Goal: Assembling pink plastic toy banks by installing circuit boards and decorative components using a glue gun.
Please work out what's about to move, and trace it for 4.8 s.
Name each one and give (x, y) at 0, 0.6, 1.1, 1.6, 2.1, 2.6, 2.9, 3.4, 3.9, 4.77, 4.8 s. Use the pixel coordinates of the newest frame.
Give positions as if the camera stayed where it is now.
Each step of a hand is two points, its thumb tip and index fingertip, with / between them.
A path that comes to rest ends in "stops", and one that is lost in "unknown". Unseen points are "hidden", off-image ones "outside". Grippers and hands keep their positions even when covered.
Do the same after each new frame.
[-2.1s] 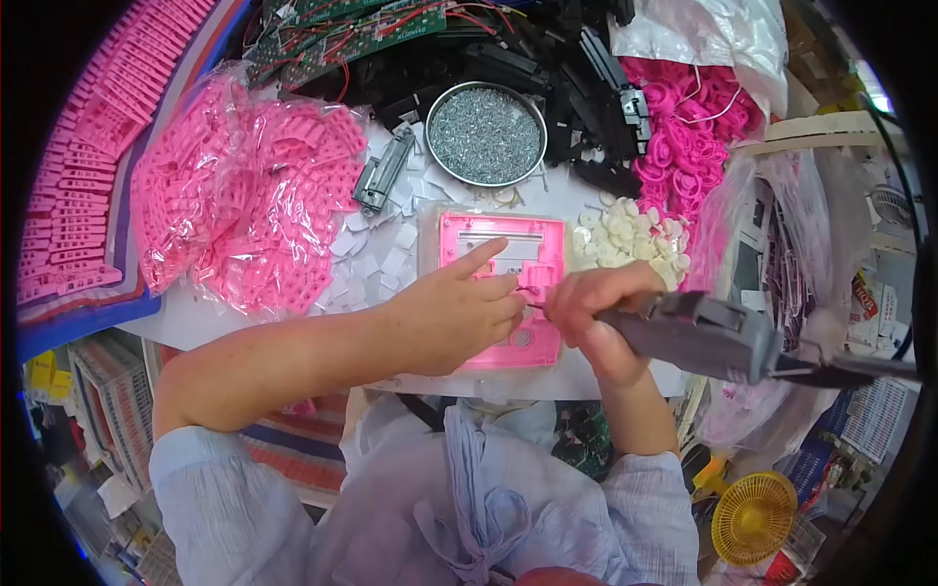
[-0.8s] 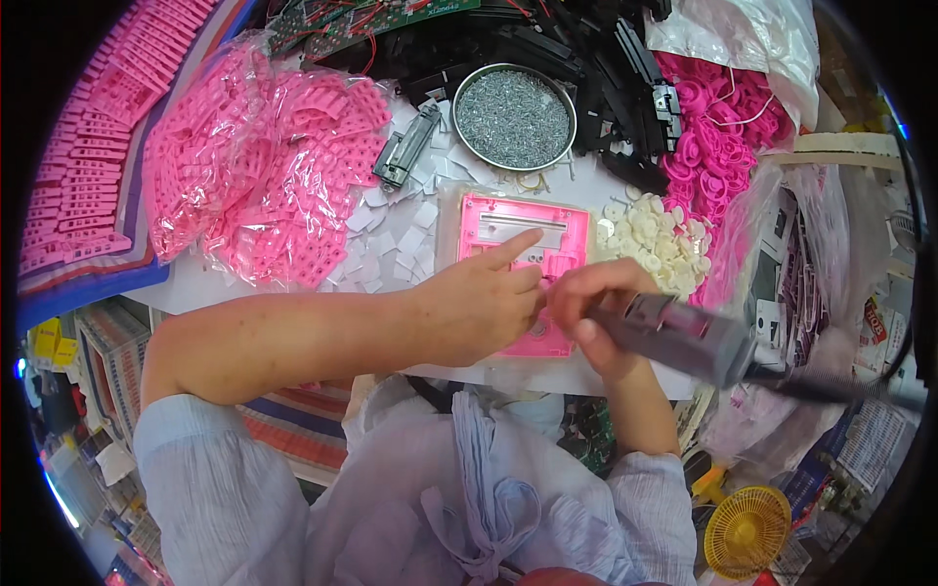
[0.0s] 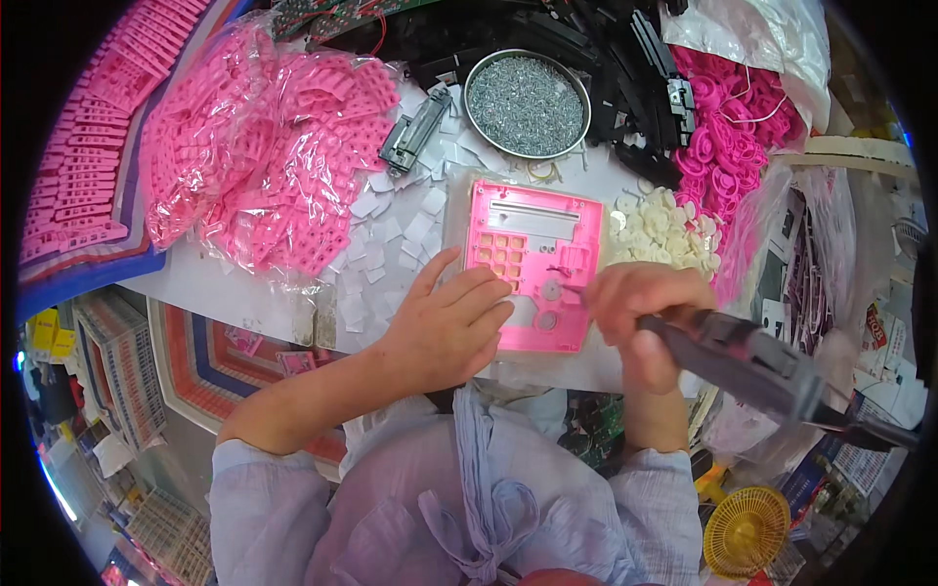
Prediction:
gray electric screwdriver: (725, 357) (834, 217) (846, 190) stops
pink button keypad: hidden hidden hidden hidden (424, 160) (486, 295) (494, 335) (501, 267) hidden hidden hidden
left hand: (489, 337)/(509, 309) (511, 353)/(540, 304) (398, 178)/(384, 156) (396, 100)/(395, 96) (418, 172)/(420, 136) (472, 311)/(484, 291) (482, 363)/(479, 325) (427, 305)/(425, 298) (419, 198)/(411, 181) (340, 20)/(335, 19) (337, 21)/(332, 21)
right hand: (631, 338)/(639, 297) (770, 179)/(796, 135) (808, 163)/(819, 144) (708, 258)/(755, 227) (533, 285)/(547, 241) (494, 334)/(505, 324) (511, 362)/(517, 323) (503, 259)/(497, 236) (477, 362)/(482, 263) (473, 346)/(492, 256) (474, 346)/(493, 257)

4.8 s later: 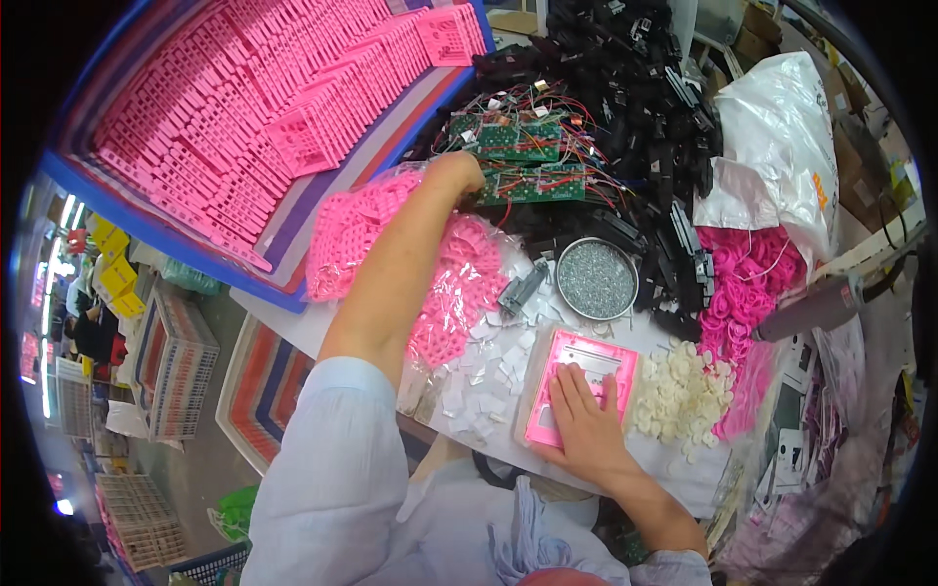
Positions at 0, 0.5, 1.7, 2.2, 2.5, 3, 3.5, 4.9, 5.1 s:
brown and green circuit board with wires: hidden (541, 149) (535, 369) (516, 361) (519, 375) (527, 434) (554, 484) (567, 387) (569, 384)
left hand: (474, 185)/(468, 182) (525, 134)/(502, 128) (524, 392)/(530, 345) (518, 377)/(532, 358) (520, 393)/(545, 373) (525, 439)/(528, 431) (534, 497)/(554, 486) (545, 441)/(554, 404) (546, 446)/(557, 406)
right hand: (533, 445)/(559, 383) (539, 443)/(563, 383) (564, 385)/(564, 359) (595, 376)/(587, 372) (549, 385)/(531, 371) (690, 501)/(693, 466) (556, 507)/(543, 447) (582, 372)/(593, 333) (570, 425)/(572, 384)

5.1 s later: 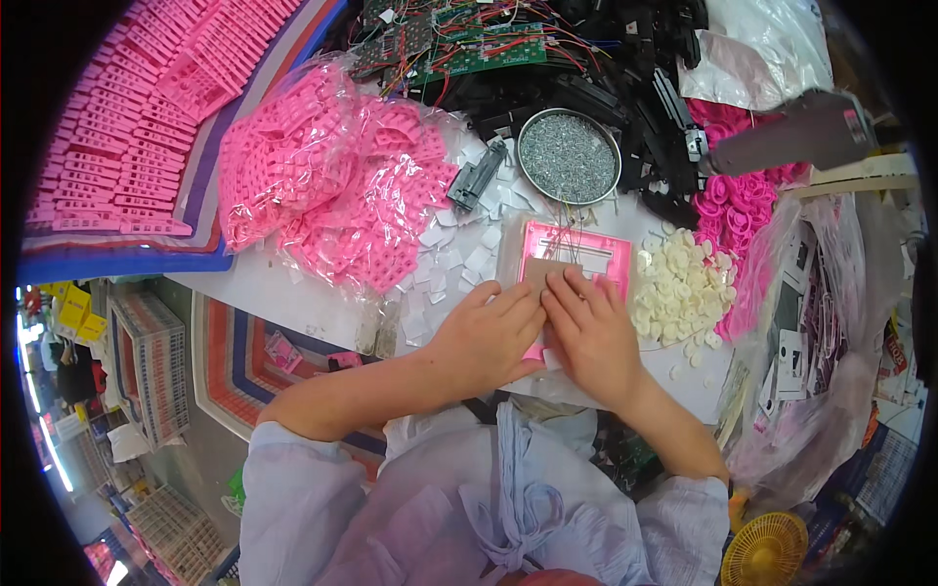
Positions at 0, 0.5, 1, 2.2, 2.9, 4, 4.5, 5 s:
gray electric screwdriver: (791, 138) (791, 138) (791, 138) (695, 326) (641, 365) (733, 293) (743, 356) (744, 329)
left hand: (533, 365)/(539, 316) (547, 159)/(543, 157) (565, 288)/(546, 285) (550, 318)/(542, 308) (517, 338)/(543, 282) (570, 140)/(562, 140) (568, 326)/(567, 321) (577, 277)/(580, 261)
right hand: (557, 336)/(555, 288) (547, 348)/(547, 297) (565, 343)/(558, 310) (611, 330)/(622, 292) (545, 350)/(558, 331) (673, 300)/(677, 260) (675, 366)/(685, 317) (676, 322)/(680, 283)

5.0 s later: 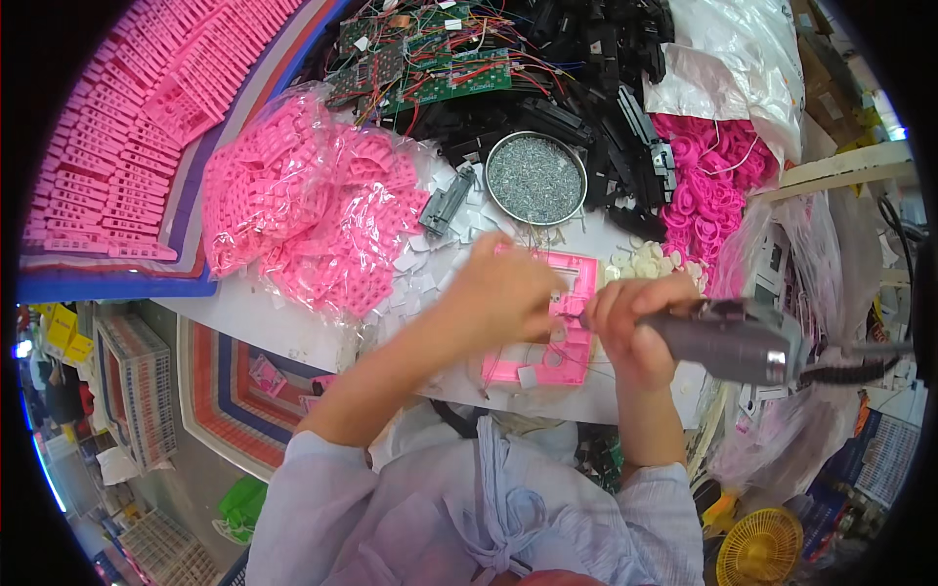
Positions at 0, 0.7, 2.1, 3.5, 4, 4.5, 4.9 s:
gray electric screwdriver: (711, 337) (655, 309) (660, 333) (740, 180) stops
left hand: (548, 294)/(551, 279) (548, 167)/(526, 173) (511, 331)/(509, 309) (528, 343)/(529, 334) (525, 346)/(531, 330) (514, 343)/(518, 333) (516, 347)/(516, 336)
right hand: (638, 335)/(643, 297) (574, 303)/(589, 278) (562, 349)/(566, 307) (556, 302)/(570, 245) (548, 332)/(546, 327) (539, 342)/(541, 336) (537, 347)/(541, 340)

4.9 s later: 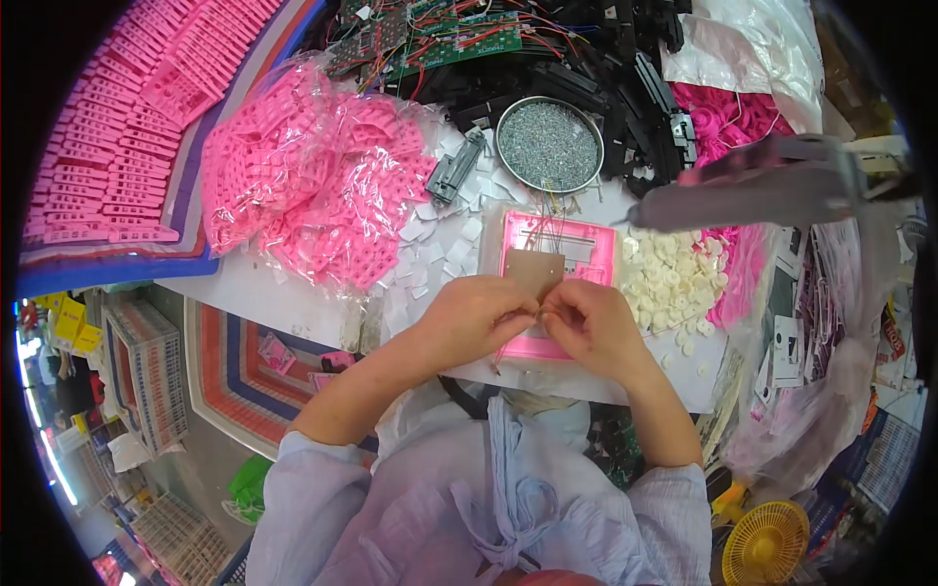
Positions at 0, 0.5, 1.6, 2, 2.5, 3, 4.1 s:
left hand: (527, 321)/(528, 310) (522, 322)/(526, 312) (523, 322)/(534, 310) (517, 321)/(519, 308) (493, 370)/(485, 328) (486, 305)/(508, 291) (537, 366)/(552, 355)
right hand: (549, 321)/(554, 314) (551, 318)/(554, 308) (539, 348)/(537, 336) (540, 349)/(535, 337) (541, 362)/(526, 331) (528, 367)/(519, 330) (587, 372)/(584, 361)

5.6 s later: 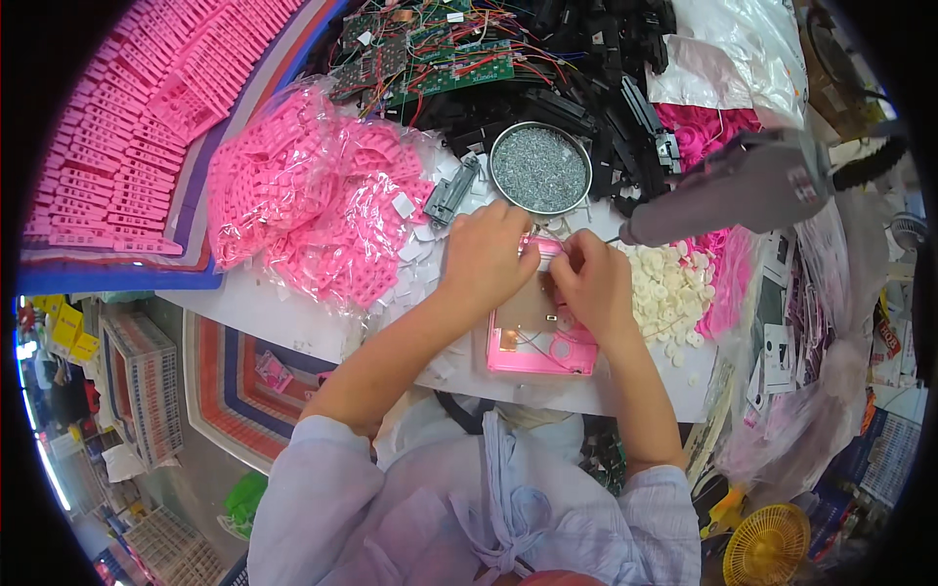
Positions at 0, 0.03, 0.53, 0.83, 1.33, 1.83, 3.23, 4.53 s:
left hand: (531, 241)/(523, 228) (532, 241)/(524, 227) (530, 247)/(526, 234) (540, 289)/(549, 278) (539, 276)/(539, 265) (546, 272)/(542, 264) (551, 292)/(554, 284) (547, 273)/(547, 267)
right hand: (556, 254)/(567, 257) (557, 258)/(567, 260) (532, 311)/(528, 298) (585, 290)/(566, 266) (561, 251)/(569, 223) (566, 279)/(565, 262) (565, 320)/(571, 315) (576, 292)/(578, 281)

